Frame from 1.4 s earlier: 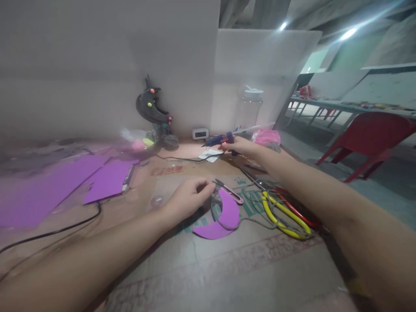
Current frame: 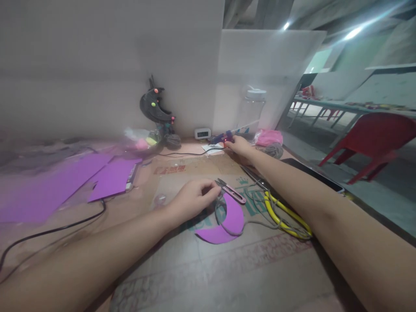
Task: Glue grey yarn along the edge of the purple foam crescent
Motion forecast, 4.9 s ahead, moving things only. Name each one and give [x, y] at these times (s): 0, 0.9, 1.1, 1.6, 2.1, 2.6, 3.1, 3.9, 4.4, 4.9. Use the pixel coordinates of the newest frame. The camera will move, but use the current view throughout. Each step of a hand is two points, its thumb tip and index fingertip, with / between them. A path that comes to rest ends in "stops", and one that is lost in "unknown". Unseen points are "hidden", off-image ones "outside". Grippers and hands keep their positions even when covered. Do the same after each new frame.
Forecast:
purple foam crescent: [230, 225] [224, 206] [225, 210] [227, 219] [230, 225] [231, 229] [234, 234] [237, 241] [239, 246] [240, 248]
grey yarn strand: [226, 230] [225, 213] [228, 203] [229, 192] [226, 193] [226, 194] [226, 196] [228, 199] stops
left hand: [222, 189]/[215, 201] [211, 175]/[206, 187] [212, 177]/[207, 189] [218, 185]/[211, 196] [220, 188]/[213, 201] [220, 191]/[214, 203] [220, 194]/[215, 205] [225, 199]/[218, 210] stops
right hand: [226, 143]/[228, 143] [242, 227]/[242, 213] [249, 210]/[243, 199] [244, 182]/[237, 169] [233, 197]/[230, 190] [233, 193]/[233, 195] [233, 193]/[233, 196] [233, 195]/[232, 198] stops

